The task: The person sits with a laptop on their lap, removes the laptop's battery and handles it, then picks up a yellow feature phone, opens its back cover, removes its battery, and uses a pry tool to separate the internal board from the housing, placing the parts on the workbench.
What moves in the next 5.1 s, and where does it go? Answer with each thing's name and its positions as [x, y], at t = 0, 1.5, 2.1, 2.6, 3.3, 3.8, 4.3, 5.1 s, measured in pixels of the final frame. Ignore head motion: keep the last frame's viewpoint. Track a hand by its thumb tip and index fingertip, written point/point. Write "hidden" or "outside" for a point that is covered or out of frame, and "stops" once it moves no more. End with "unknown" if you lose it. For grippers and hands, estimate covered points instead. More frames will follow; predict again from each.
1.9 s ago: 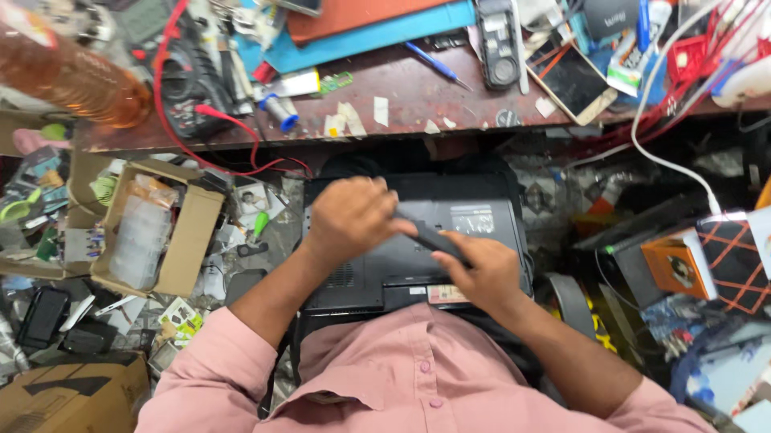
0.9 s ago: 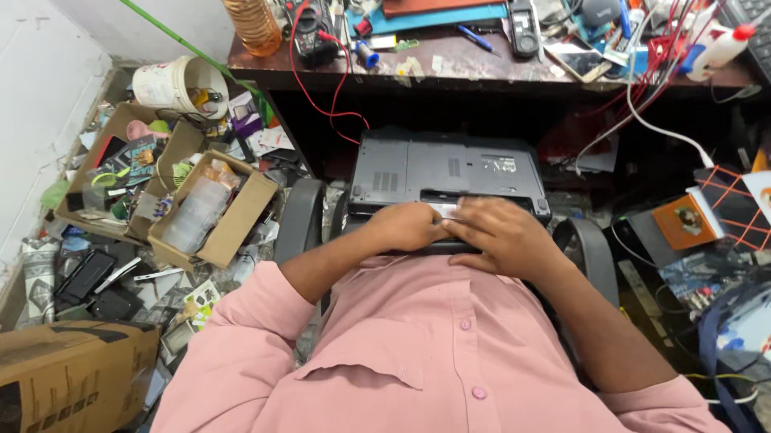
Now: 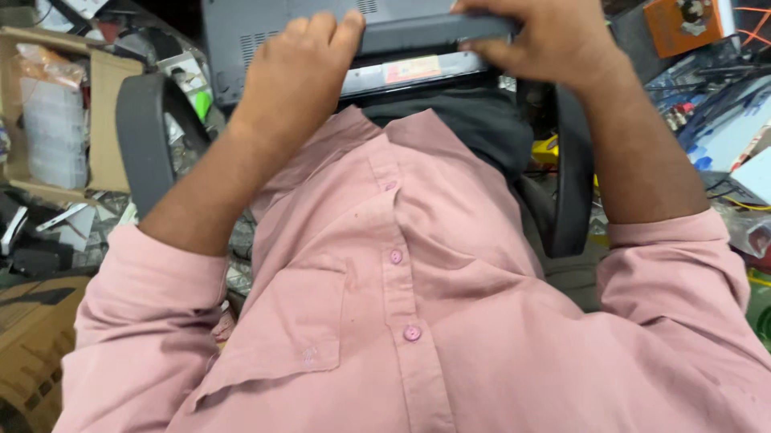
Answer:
black laptop battery: [416, 35] [416, 75] [412, 65] [409, 55] [412, 50] [413, 47] [406, 45] [444, 82]
left hand: [334, 56]/[347, 20] [360, 104]/[367, 69] [369, 98]/[371, 63] [373, 99]/[369, 60] [352, 99]/[307, 26] [359, 91]/[317, 25] [355, 88]/[314, 55] [337, 60]/[316, 39]
right hand: [474, 56]/[471, 18] [473, 97]/[461, 63] [472, 91]/[475, 54] unknown

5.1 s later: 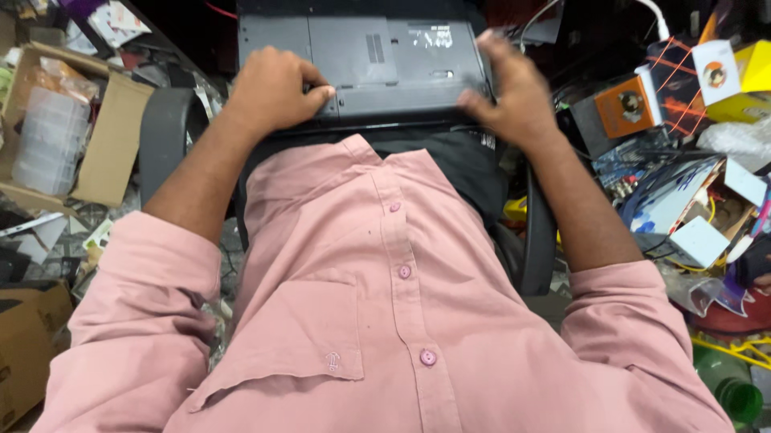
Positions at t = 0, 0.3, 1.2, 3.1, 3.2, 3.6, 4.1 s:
left hand: [341, 107]/[325, 89] [362, 139]/[350, 92] [381, 153]/[395, 128] [395, 36]/[367, 4] [394, 35]/outside outside outside
right hand: [459, 101]/[484, 44] [450, 133]/[451, 67] [454, 159]/[455, 120] unknown

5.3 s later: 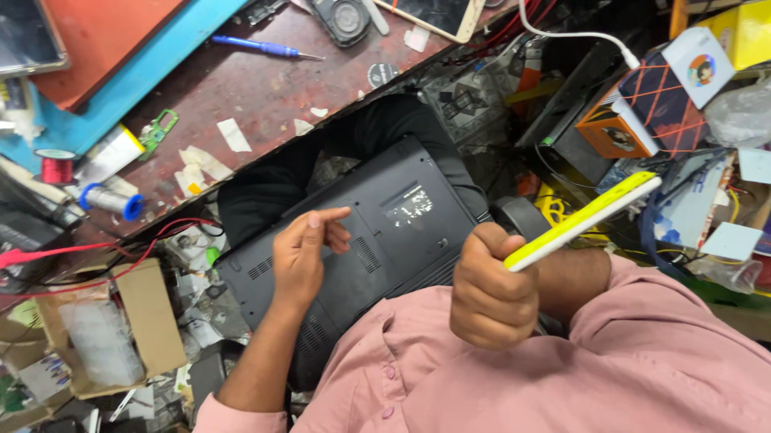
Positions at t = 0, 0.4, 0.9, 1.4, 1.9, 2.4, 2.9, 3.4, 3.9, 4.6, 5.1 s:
white feature phone body with blue circuit board: [585, 225] [611, 261] [608, 248] [379, 216] [343, 184] [334, 201] [363, 215] [366, 224] [369, 222] [356, 222] [339, 203]
yellow phone housing: [581, 219] [610, 249] [607, 240] [386, 209] [349, 180] [339, 196] [376, 203] [375, 208] [382, 204] [362, 215] [344, 194]
left hand: [315, 216]/[345, 214] [330, 216]/[354, 214] [339, 210]/[361, 206] [353, 228]/[307, 162] [345, 204]/[291, 150] [343, 213]/[297, 159] [384, 239]/[357, 181] [377, 237]/[349, 187] [378, 237]/[358, 190] [363, 229]/[339, 181] [354, 214]/[313, 183]
right hand: [524, 242]/[541, 269] [547, 251]/[548, 274] [551, 233]/[552, 260] [386, 195]/[384, 209] [377, 197]/[377, 230] [374, 242]/[368, 215] [384, 213]/[370, 172] [388, 208]/[372, 178] [392, 207]/[381, 176] [383, 215]/[373, 171] [371, 216]/[368, 211]

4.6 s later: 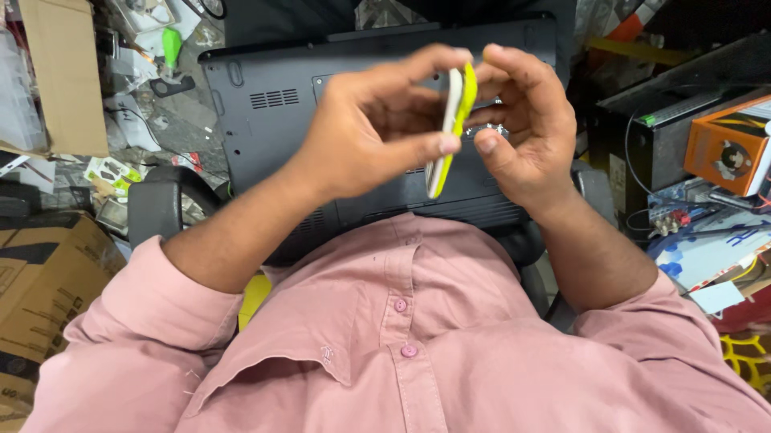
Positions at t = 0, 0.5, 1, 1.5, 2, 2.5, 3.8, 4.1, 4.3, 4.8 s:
white feature phone body with blue circuit board: [445, 130] [429, 88] [429, 93] [427, 92] [428, 91] [420, 78] [378, 58] [387, 66] [383, 62] [376, 43]
yellow phone housing: [458, 125] [442, 79] [443, 83] [446, 81] [447, 79] [440, 67] [389, 52] [396, 59] [396, 57] [388, 37]
left hand: [447, 143]/[454, 59] [444, 115]/[424, 40] [444, 118]/[423, 47] [448, 121]/[434, 57] [447, 119]/[432, 53] [431, 110]/[424, 42] [392, 70]/outside [398, 70]/outside [387, 68]/outside [373, 41]/outside
right hand: [478, 137]/[494, 68] [451, 125]/[453, 117] [452, 123]/[454, 118] [450, 123]/[452, 108] [444, 116]/[457, 103] [433, 108]/[445, 97] unknown

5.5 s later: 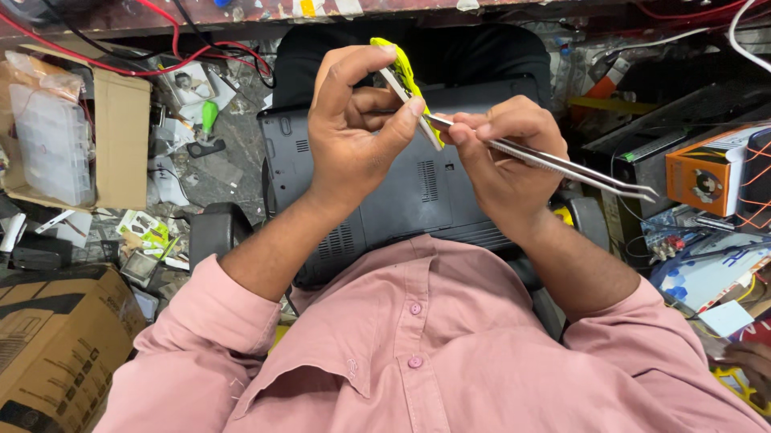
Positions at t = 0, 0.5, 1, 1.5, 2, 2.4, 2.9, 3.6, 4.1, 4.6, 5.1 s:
white feature phone body with blue circuit board: [410, 103] [398, 93] [397, 94] [415, 99] [400, 93] [404, 89] [409, 99] [409, 92] [407, 95] [404, 99] [398, 106]
yellow phone housing: [416, 91] [410, 85] [412, 85] [427, 86] [429, 63] [490, 48] [500, 29] [493, 33] [483, 41] [475, 50] [455, 64]
metal tweezers: [542, 159] [523, 166] [505, 195] [515, 59] [472, 62] [538, 51] [553, 44] [557, 37] [546, 45] [533, 53] [509, 68]
left hand: [415, 105]/[388, 64] [417, 110]/[394, 74] [417, 114]/[400, 67] [417, 100]/[393, 42] [394, 98]/[368, 25] [378, 90]/[369, 4] [380, 94]/[385, 10] [375, 81]/[394, 14] [375, 84]/[396, 15] [374, 86]/[394, 20] [373, 90]/[396, 18]
right hand: [457, 129]/[482, 127] [436, 130]/[438, 111] [442, 138]/[434, 129] [474, 108]/[479, 107] [463, 103]/[456, 92] [501, 92]/[498, 75] [504, 74]/[510, 53] [501, 78]/[506, 63] [495, 83]/[501, 64] [486, 92]/[491, 68] [474, 97]/[479, 74]

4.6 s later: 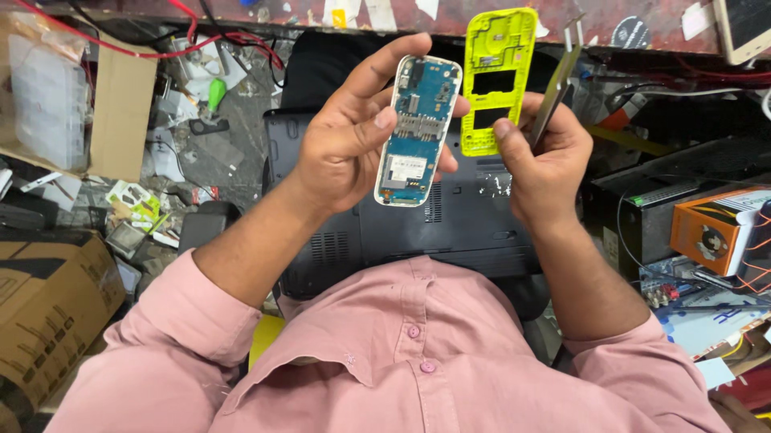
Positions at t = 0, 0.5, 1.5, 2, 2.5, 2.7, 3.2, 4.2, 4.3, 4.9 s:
white feature phone body with blue circuit board: [418, 130] [411, 135] [407, 125] [409, 122] [414, 102] [412, 93] [411, 88] [415, 92] [415, 93] [412, 99]
yellow phone housing: [496, 82] [474, 92] [485, 87] [487, 97] [514, 75] [520, 70] [513, 73] [507, 76] [507, 77] [490, 85]
metal tweezers: [554, 91] [531, 102] [541, 95] [542, 86] [570, 79] [568, 87] [569, 79] [563, 80] [563, 82] [543, 89]
left hand: [388, 116]/[418, 46] [387, 118]/[420, 43] [391, 88]/[434, 39] [394, 86]/[436, 36] [382, 68]/[413, 9] [419, 119]/outside [419, 124]/[383, 16] [423, 126]/[382, 12] [423, 126]/[382, 11] [419, 133]/[385, 10]
right hand: [502, 125]/[510, 102] [489, 128]/[496, 105] [499, 120]/[503, 100] [504, 116]/[505, 101] [520, 108]/[528, 88] [519, 107]/[530, 86] [516, 111]/[524, 91] [511, 114]/[520, 92] [509, 114]/[519, 93] [497, 120]/[503, 98]

